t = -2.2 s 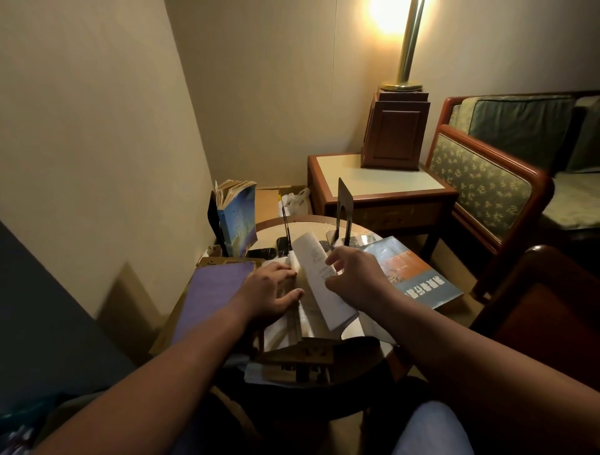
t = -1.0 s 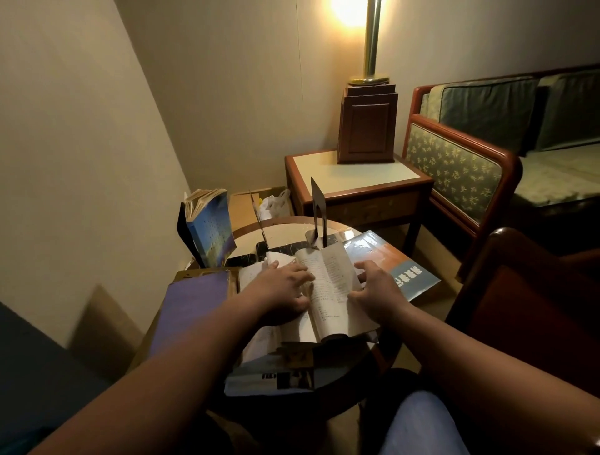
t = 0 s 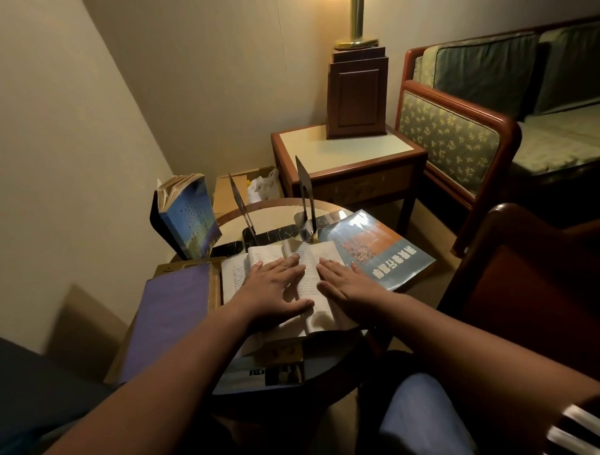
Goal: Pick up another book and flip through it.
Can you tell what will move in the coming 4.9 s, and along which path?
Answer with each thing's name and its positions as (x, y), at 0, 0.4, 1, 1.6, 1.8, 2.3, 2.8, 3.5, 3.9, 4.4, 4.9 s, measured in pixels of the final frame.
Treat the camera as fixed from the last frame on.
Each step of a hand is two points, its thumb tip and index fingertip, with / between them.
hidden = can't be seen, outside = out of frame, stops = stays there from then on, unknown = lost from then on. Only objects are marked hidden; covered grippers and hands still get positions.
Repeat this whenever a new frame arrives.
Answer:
left hand: (316, 302)/(305, 262) (313, 301)/(305, 262) (311, 300)/(305, 262) (303, 299)/(294, 259) (289, 294)/(268, 254) (262, 272)/(258, 253) (275, 265)/(277, 254) (271, 270)/(278, 257) (269, 283)/(273, 274) (268, 283)/(272, 276) (269, 281)/(272, 280)
right hand: (314, 281)/(316, 260) (321, 295)/(320, 273) (313, 277)/(315, 259) (304, 277)/(310, 255) (305, 279)/(312, 257) (306, 277)/(312, 256) (307, 272)/(307, 252) (296, 248)/(295, 236) (312, 262)/(301, 250) (282, 271)/(311, 285) (302, 262)/(309, 231)

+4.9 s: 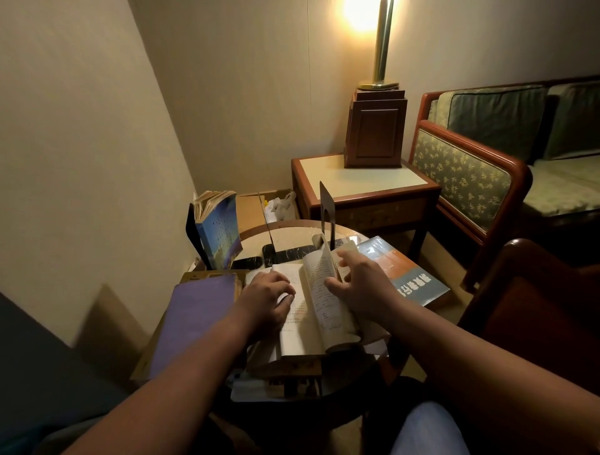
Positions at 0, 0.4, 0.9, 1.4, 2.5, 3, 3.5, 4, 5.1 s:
dark gray paperback book: (311, 308) (318, 304) (318, 306) (319, 307) (319, 310) (315, 313) (313, 312) (312, 313) (327, 316)
left hand: (293, 295)/(295, 294) (324, 315)/(315, 273) (338, 328)/(323, 274) (340, 334)/(325, 276) (337, 335)/(324, 276) (333, 334)/(318, 278) (308, 309)/(293, 267) (298, 298)/(301, 283) (315, 317)/(310, 287)
right hand: (326, 278)/(334, 250) (360, 289)/(362, 254) (351, 316)/(348, 299) (361, 347)/(349, 307) (352, 329)/(344, 300) (324, 291)/(330, 273) (324, 292)/(329, 276) (332, 293)/(335, 276) (345, 298)/(339, 287)

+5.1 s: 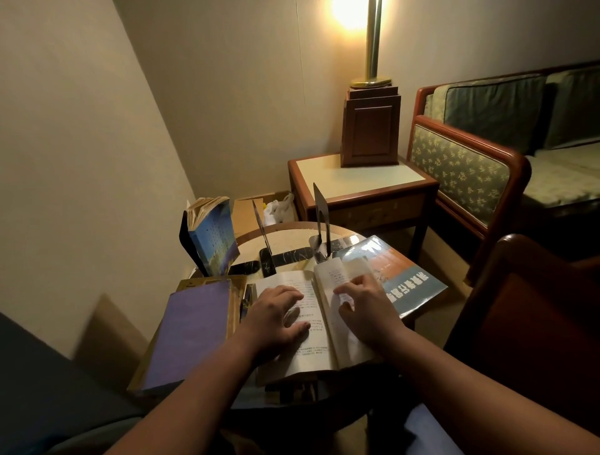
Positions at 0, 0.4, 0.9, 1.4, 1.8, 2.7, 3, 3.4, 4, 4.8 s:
left hand: (309, 321)/(304, 291) (310, 323)/(304, 297) (311, 322)/(322, 280) (322, 324)/(338, 301) (340, 339)/(343, 300) (337, 340)/(340, 301) (338, 340)/(340, 302) (339, 341)/(342, 302) (318, 313)/(313, 274) (298, 270)/(299, 252)
right hand: (340, 301)/(333, 289) (321, 313)/(332, 294) (368, 291)/(371, 269) (362, 321)/(358, 303) (360, 356)/(360, 312) (336, 289)/(342, 266) (354, 338)/(357, 301) (358, 368)/(360, 324) (343, 306)/(348, 279) (346, 305)/(349, 279)

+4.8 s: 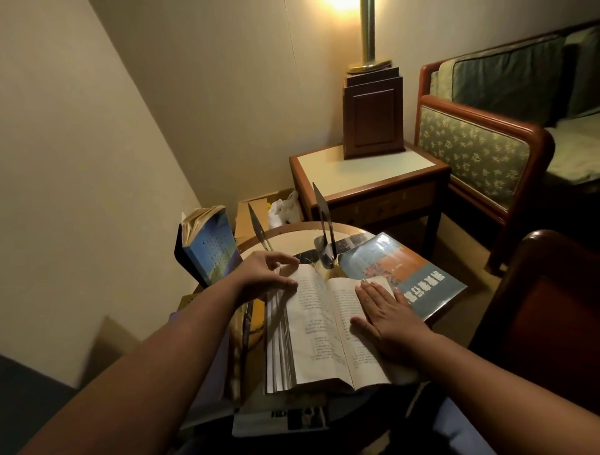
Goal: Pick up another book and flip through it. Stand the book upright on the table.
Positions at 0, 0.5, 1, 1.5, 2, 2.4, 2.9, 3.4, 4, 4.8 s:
dark gray paperback book: (337, 330) (355, 323) (379, 324) (382, 329) (365, 339) (325, 306) (222, 238) (192, 224) (211, 239) (221, 249)
left hand: (300, 282)/(300, 261) (332, 245)/(329, 242) (361, 306)/(350, 278) (367, 291)/(362, 274) (351, 312)/(359, 291) (305, 282)/(311, 254) (191, 228)/(199, 196) (157, 217)/(165, 190) (194, 220)/(200, 198) (201, 242)/(201, 224)
right hand: (354, 317)/(357, 284) (338, 287)/(340, 269) (378, 296)/(384, 262) (381, 320)/(387, 289) (369, 313)/(364, 288) (372, 292)/(361, 282) (361, 308)/(356, 288) (361, 308)/(355, 286) (356, 315)/(350, 283) (356, 312)/(352, 283)

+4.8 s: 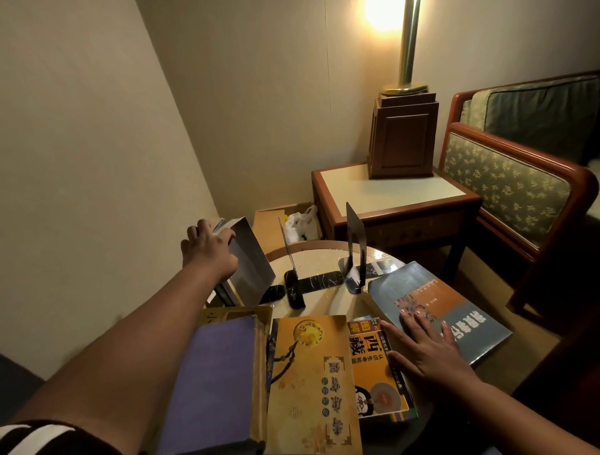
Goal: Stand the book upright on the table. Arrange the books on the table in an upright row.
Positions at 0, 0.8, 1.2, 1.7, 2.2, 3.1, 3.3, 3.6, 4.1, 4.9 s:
yellow book with branch illustration: (312, 385) (315, 387) (357, 362) (362, 371) (380, 358) (360, 301) (358, 292) (352, 293) (360, 290) (261, 245)
left hand: (227, 254)/(229, 235) (232, 257)/(239, 237) (232, 258)/(235, 239) (232, 258)/(237, 239) (235, 258)/(239, 239) (235, 258)/(239, 239) (235, 258)/(238, 239) (234, 258)/(239, 238) (236, 258)/(241, 238) (245, 248)/(243, 235)
right hand: (394, 351)/(387, 316) (305, 368)/(302, 316) (342, 346)/(329, 306) (301, 352)/(294, 309) (305, 322)/(301, 309) (323, 267)/(321, 256) (345, 239)/(349, 222) (357, 242)/(354, 233) (348, 247)/(329, 229) (253, 217)/(256, 201)

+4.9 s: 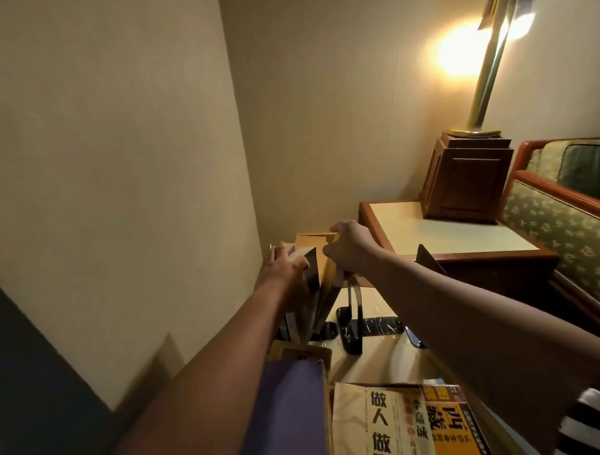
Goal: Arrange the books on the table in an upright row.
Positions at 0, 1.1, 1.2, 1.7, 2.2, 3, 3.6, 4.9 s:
dark gray paperback book: (307, 291) (292, 305) (289, 306) (285, 319) (289, 317) (291, 317) (296, 316) (295, 318)
yellow book with branch illustration: (328, 280) (306, 285) (303, 287) (296, 287) (304, 293) (308, 298) (314, 296) (313, 297)
thick blue and orange book: (503, 383) (503, 383) (503, 383) (503, 383) (503, 383) (500, 386) (495, 393) (505, 341)
left hand: (310, 280)/(307, 266) (300, 259)/(298, 251) (299, 260)/(295, 252) (304, 300)/(299, 255) (304, 295)/(301, 270) (304, 298)/(304, 271) (308, 296)/(303, 273) (312, 297)/(309, 275)
right hand: (328, 250)/(329, 233) (313, 265)/(318, 265) (308, 269)/(310, 270) (297, 270)/(299, 274) (339, 326)/(327, 328) (497, 365)/(492, 352) (492, 356)/(480, 327) (519, 303)/(508, 261)

